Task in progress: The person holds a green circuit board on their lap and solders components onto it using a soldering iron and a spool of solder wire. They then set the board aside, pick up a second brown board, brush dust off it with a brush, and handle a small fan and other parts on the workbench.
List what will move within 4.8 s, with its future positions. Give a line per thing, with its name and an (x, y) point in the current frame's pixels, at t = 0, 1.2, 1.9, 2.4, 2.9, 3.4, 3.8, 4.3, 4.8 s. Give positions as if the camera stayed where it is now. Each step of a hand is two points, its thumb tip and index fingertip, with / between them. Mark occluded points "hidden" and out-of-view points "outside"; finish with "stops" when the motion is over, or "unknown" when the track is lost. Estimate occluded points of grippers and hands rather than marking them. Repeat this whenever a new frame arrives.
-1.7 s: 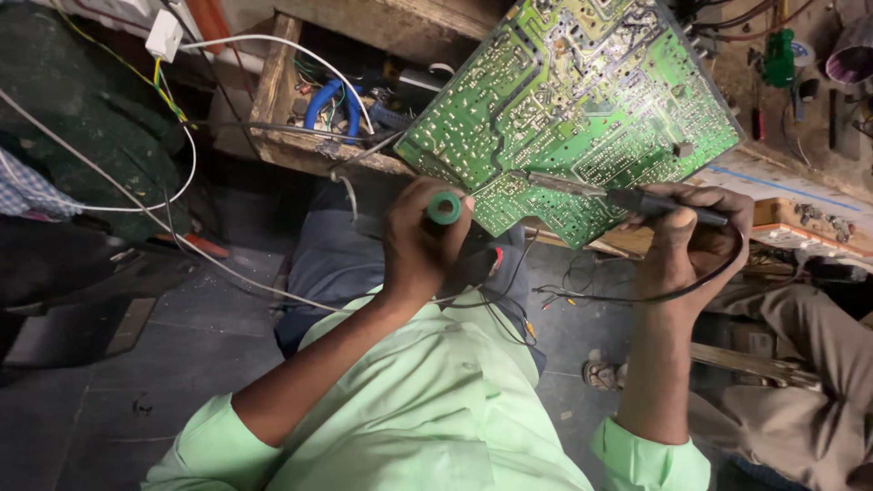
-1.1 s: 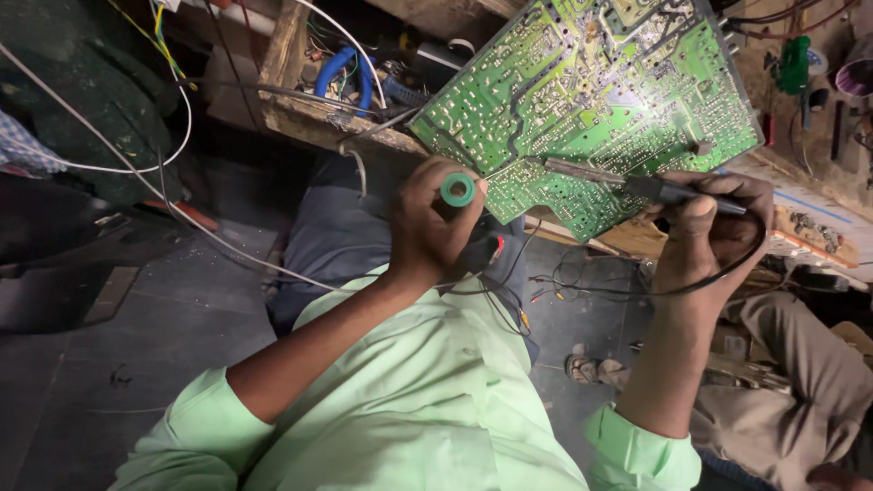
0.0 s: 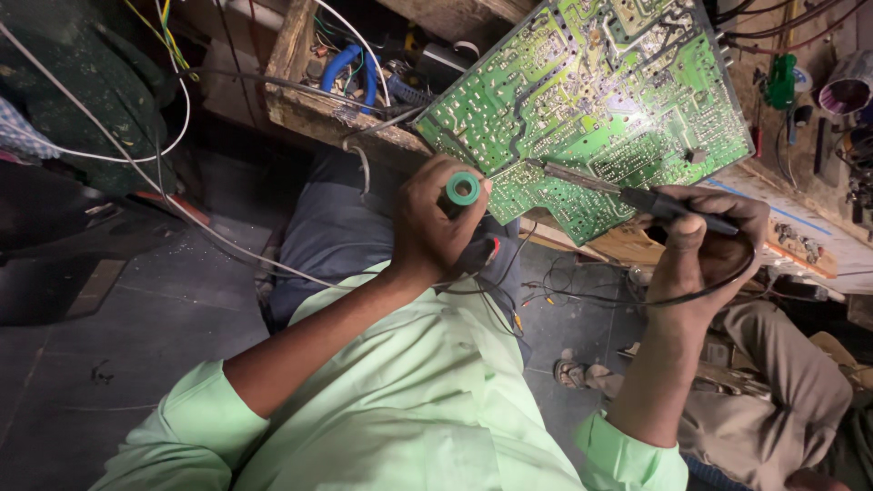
soldering iron with black handle: (636, 198) (619, 199) (605, 195) (612, 193) (608, 193) (611, 189) (612, 195) stops
green solder wire spool: (461, 191) (439, 187) (432, 177) (432, 175) (433, 172) (428, 169) (419, 171) stops
left hand: (486, 183)/(475, 185) (464, 181)/(455, 183) (461, 170)/(450, 170) (458, 170)/(451, 170) (461, 167)/(452, 167) (455, 165)/(446, 164) (448, 167)/(438, 164) stops
right hand: (688, 226)/(703, 219) (665, 229)/(687, 219) (646, 217)/(672, 217) (655, 219)/(681, 214) (649, 218)/(675, 216) (657, 217)/(677, 211) (659, 222)/(680, 217) (645, 222)/(664, 216) (654, 224)/(671, 218)

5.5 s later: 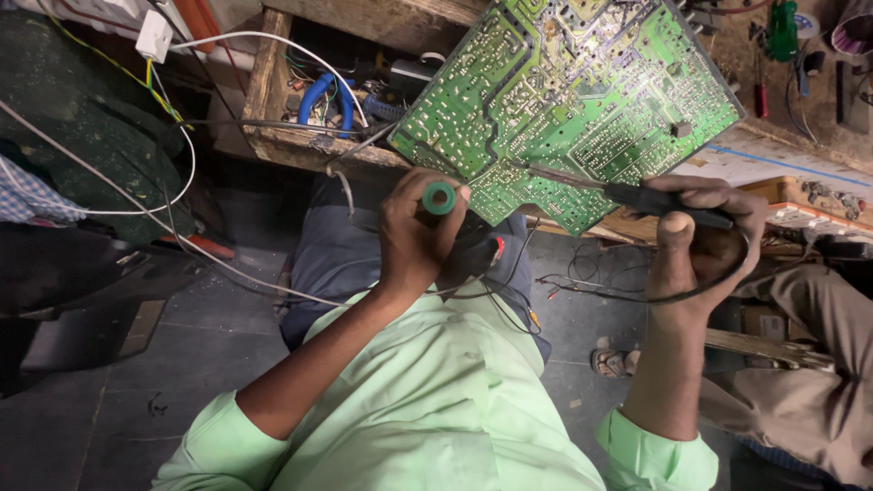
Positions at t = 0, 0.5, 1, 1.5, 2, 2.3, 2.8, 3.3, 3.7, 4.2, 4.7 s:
soldering iron with black handle: (622, 194) (621, 193) (626, 192) (647, 208) (771, 197) (725, 181) (774, 232) (675, 206) (675, 187) (682, 180) (683, 186)
green solder wire spool: (438, 199) (437, 199) (439, 201) (428, 212) (384, 220) (379, 225) (432, 227) (465, 221) (486, 219) (489, 218) (493, 216)
left hand: (463, 190)/(455, 191) (464, 189)/(454, 191) (463, 192)/(455, 193) (453, 203)/(445, 198) (412, 211)/(408, 208) (407, 214)/(402, 212) (458, 216)/(448, 213) (488, 209)/(476, 208) (505, 204)/(493, 205) (509, 207)/(493, 207) (513, 204)/(498, 201)
right hand: (674, 219)/(699, 207) (673, 213)/(697, 205) (677, 217)/(700, 203) (708, 230)/(724, 221) (830, 233)/(818, 214) (779, 200)/(767, 191) outside/(821, 250) (773, 218)/(743, 223) (771, 188)/(742, 186) (779, 175)/(753, 185) (777, 178)/(758, 190)

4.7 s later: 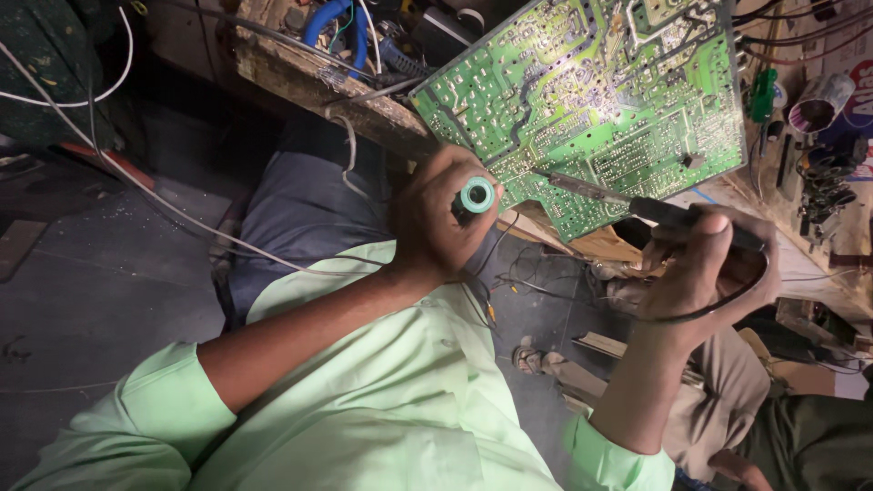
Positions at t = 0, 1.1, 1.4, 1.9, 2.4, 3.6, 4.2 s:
soldering iron with black handle: (647, 209) (643, 219) (645, 217) (648, 215) (629, 235) (622, 239) (621, 234)
right hand: (725, 219)/(704, 226) (720, 243)/(716, 237) (724, 239)/(713, 239) (728, 236)/(716, 238) (689, 257)/(679, 267) (683, 273)/(671, 274) (685, 263)/(673, 263)

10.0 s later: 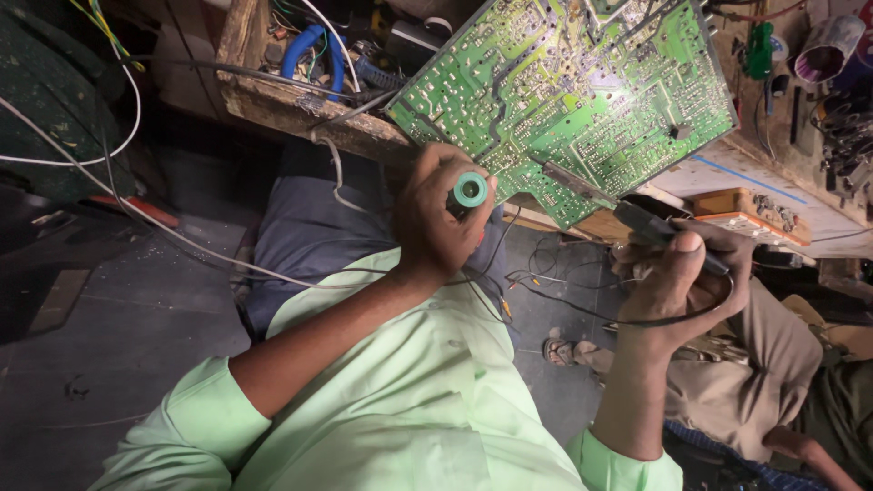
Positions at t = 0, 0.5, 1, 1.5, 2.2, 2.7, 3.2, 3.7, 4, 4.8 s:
soldering iron with black handle: (629, 214) (622, 212) (622, 207) (628, 196) stops
right hand: (699, 239)/(686, 239) (689, 228)/(674, 232) (692, 219)/(678, 226) (695, 200)/(683, 210) (702, 210)/(693, 212) (698, 211)/(693, 213) (696, 207)/(688, 216) (692, 212)/(682, 223) (699, 216)/(687, 219) (700, 210)/(685, 216)

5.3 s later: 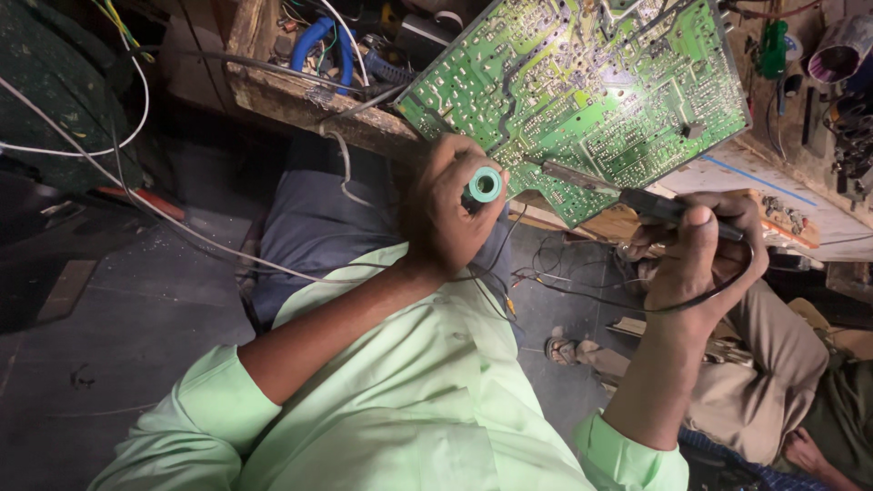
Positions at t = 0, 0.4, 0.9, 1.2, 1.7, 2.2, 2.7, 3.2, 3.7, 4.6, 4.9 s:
soldering iron with black handle: (634, 198) (636, 198) (640, 199) (635, 201) (634, 202) (643, 202) (632, 199) (632, 199) (631, 197) (621, 224) (558, 222)
green solder wire spool: (484, 185) (485, 186) (483, 186) (484, 185) (482, 186) (482, 186) (482, 186) (484, 184) (482, 185) (459, 233) (483, 269)
left hand: (504, 178)/(490, 172) (506, 179)/(492, 171) (505, 179)/(490, 171) (506, 179)/(490, 171) (506, 179)/(489, 171) (505, 178)/(489, 170) (506, 178)/(489, 172) (506, 178)/(491, 169) (503, 178)/(488, 170) (490, 237)/(482, 230) (511, 285)/(503, 279)
right hand: (708, 212)/(692, 217) (709, 213)/(699, 212) (718, 222)/(735, 211) (710, 220)/(700, 220) (708, 225)/(715, 214) (717, 225)/(727, 221) (706, 218)/(714, 213) (706, 217)/(710, 214) (706, 216)/(708, 210) (648, 285)/(669, 267) (517, 285)/(557, 262)

